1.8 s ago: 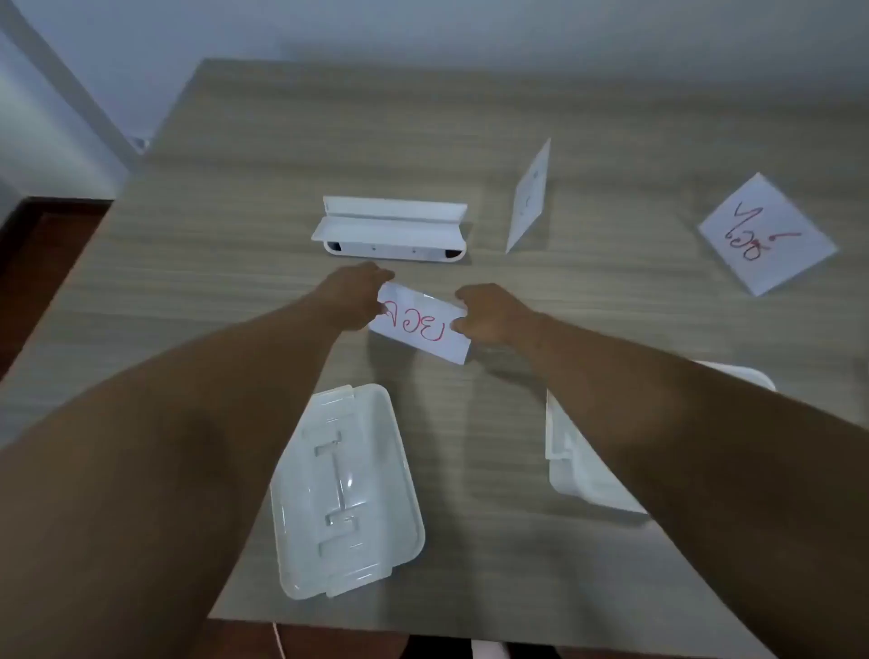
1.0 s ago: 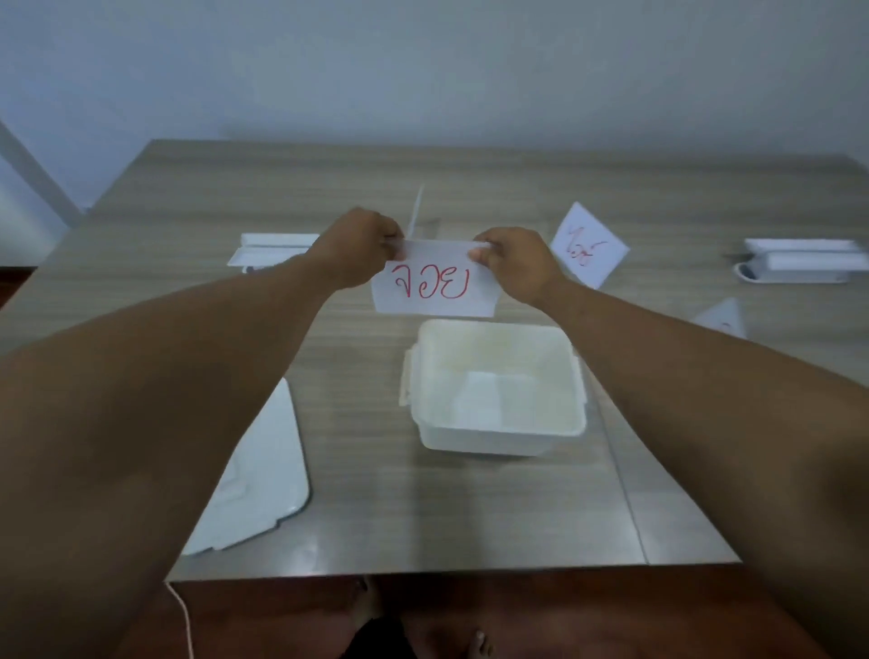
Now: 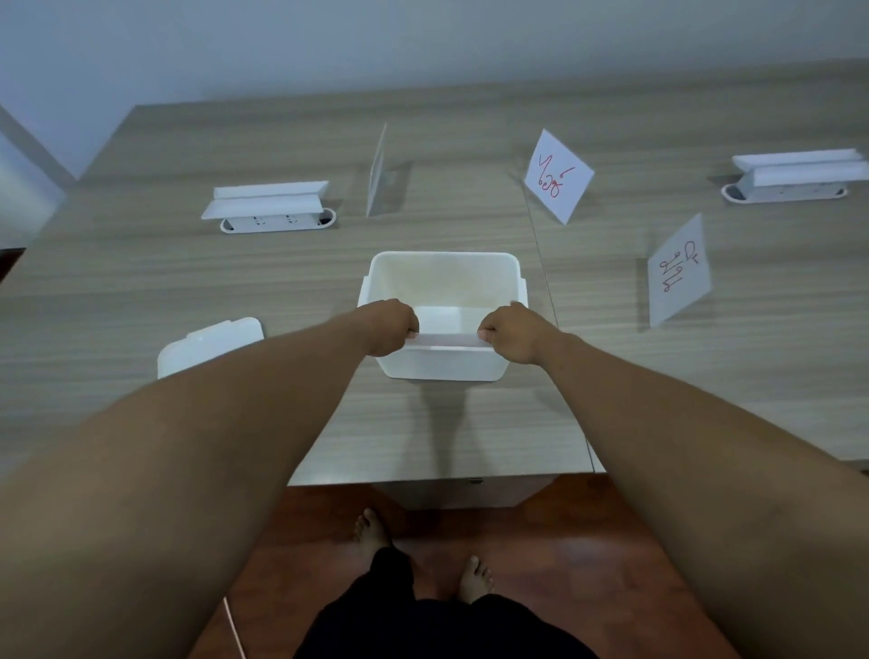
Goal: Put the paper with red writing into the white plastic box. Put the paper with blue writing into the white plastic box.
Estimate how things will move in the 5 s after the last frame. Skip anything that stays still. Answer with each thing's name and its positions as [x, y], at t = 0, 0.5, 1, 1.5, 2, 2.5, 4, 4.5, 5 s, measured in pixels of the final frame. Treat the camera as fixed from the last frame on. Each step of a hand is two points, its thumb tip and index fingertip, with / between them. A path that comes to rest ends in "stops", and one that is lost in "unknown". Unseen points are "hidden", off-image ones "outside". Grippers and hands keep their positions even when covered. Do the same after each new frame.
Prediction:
white card with red writing จอย: [448, 342] [428, 333] [428, 333] [428, 333] [428, 333] [428, 333] hidden hidden hidden
white card with blue writing: [376, 170] [376, 170] [376, 170] [370, 164] [371, 141] [437, 244] [465, 332] stops
white card with red writing มิ้น: [678, 270] [678, 270] [678, 270] [678, 270] [678, 270] [678, 270] [678, 270] [673, 279] [579, 221]
left hand: [402, 329]/[410, 341] [363, 217]/[358, 230] [328, 135]/[334, 127] [354, 162]/[362, 146] [347, 116]/[350, 101] [402, 214]/[397, 204] [631, 220]/[637, 213] [680, 233]/[692, 224] [566, 183]/[563, 175]
right hand: [495, 333]/[508, 348] [474, 239]/[466, 253] [393, 172]/[395, 174] [380, 175]/[374, 170] [414, 139]/[409, 139] [494, 217]/[491, 216] [706, 268]/[726, 261] [730, 272]/[719, 279] [636, 200]/[633, 198]

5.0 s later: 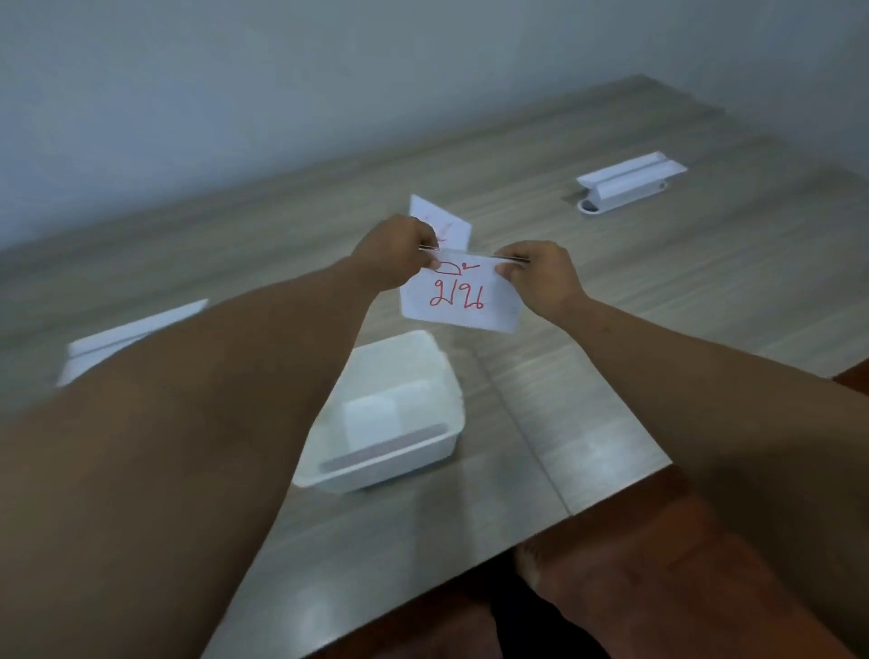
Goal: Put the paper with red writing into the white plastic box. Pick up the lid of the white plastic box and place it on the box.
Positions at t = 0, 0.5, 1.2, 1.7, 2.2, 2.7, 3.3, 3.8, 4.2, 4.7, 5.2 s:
white card with red writing มิ้น: [460, 291] [344, 418] [364, 456] [364, 456] [364, 456] [364, 456] [364, 456] hidden hidden hidden hidden
white card with red writing ไอซ์: [441, 227] [441, 227] [441, 227] [426, 236] [432, 247] [403, 228] [341, 295] [345, 428] [365, 439] stops
left hand: [434, 266]/[429, 257] [292, 405]/[295, 401] [331, 402]/[314, 427] [377, 236]/[366, 251] [411, 211]/[413, 193] [373, 188]/[372, 186] [274, 270]/[276, 271] [281, 427]/[286, 423] [298, 460]/[314, 457] [223, 428]/[237, 425] [26, 592]/[50, 585]
right hand: [503, 266]/[500, 262] [367, 382]/[365, 377] [414, 365]/[409, 372] [463, 238]/[452, 235] [456, 230]/[454, 229] [440, 212]/[436, 209] [379, 262]/[374, 253] [371, 388]/[372, 386] [402, 418]/[403, 423] [334, 403]/[347, 410] [159, 498]/[166, 492]

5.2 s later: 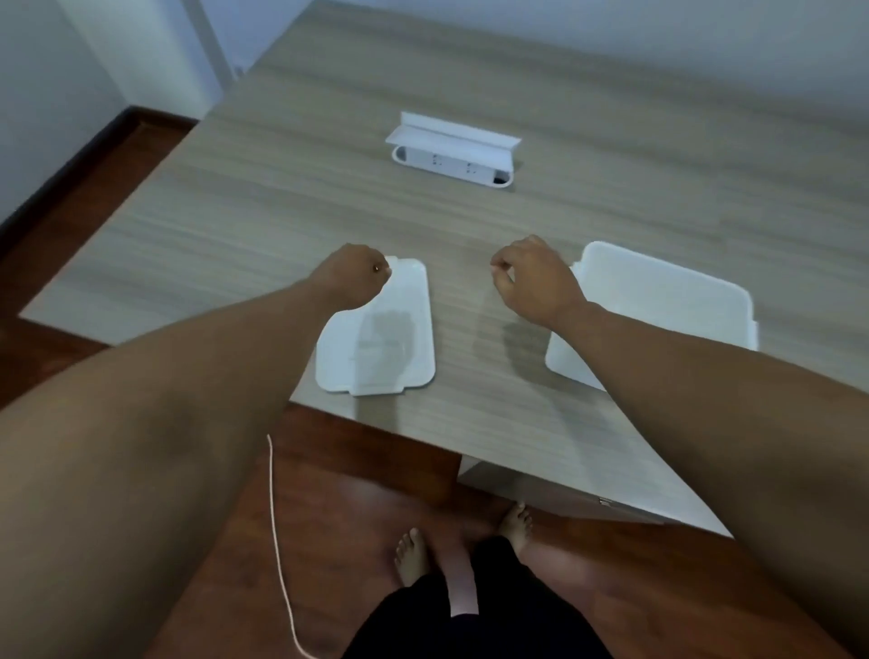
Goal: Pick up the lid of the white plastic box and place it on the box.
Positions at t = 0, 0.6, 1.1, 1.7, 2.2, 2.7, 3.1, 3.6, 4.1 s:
white plastic box lid: [377, 329] [367, 327] [431, 245] [670, 201] [695, 248] [670, 303] [661, 313] [651, 293] [655, 288]
left hand: [384, 267]/[384, 274] [314, 366]/[309, 358] [361, 273]/[361, 249] [603, 205]/[596, 211] [602, 226]/[601, 224] [579, 273]/[561, 286] [583, 287]/[546, 277] [565, 272]/[557, 279] [566, 266]/[551, 263]
right hand: [501, 268]/[495, 268] [426, 350]/[423, 350] [486, 266]/[483, 260] [742, 177]/[712, 214] [774, 287]/[763, 302] [751, 336]/[737, 353] [746, 347]/[734, 338] [711, 323]/[712, 332] [722, 319]/[709, 327]

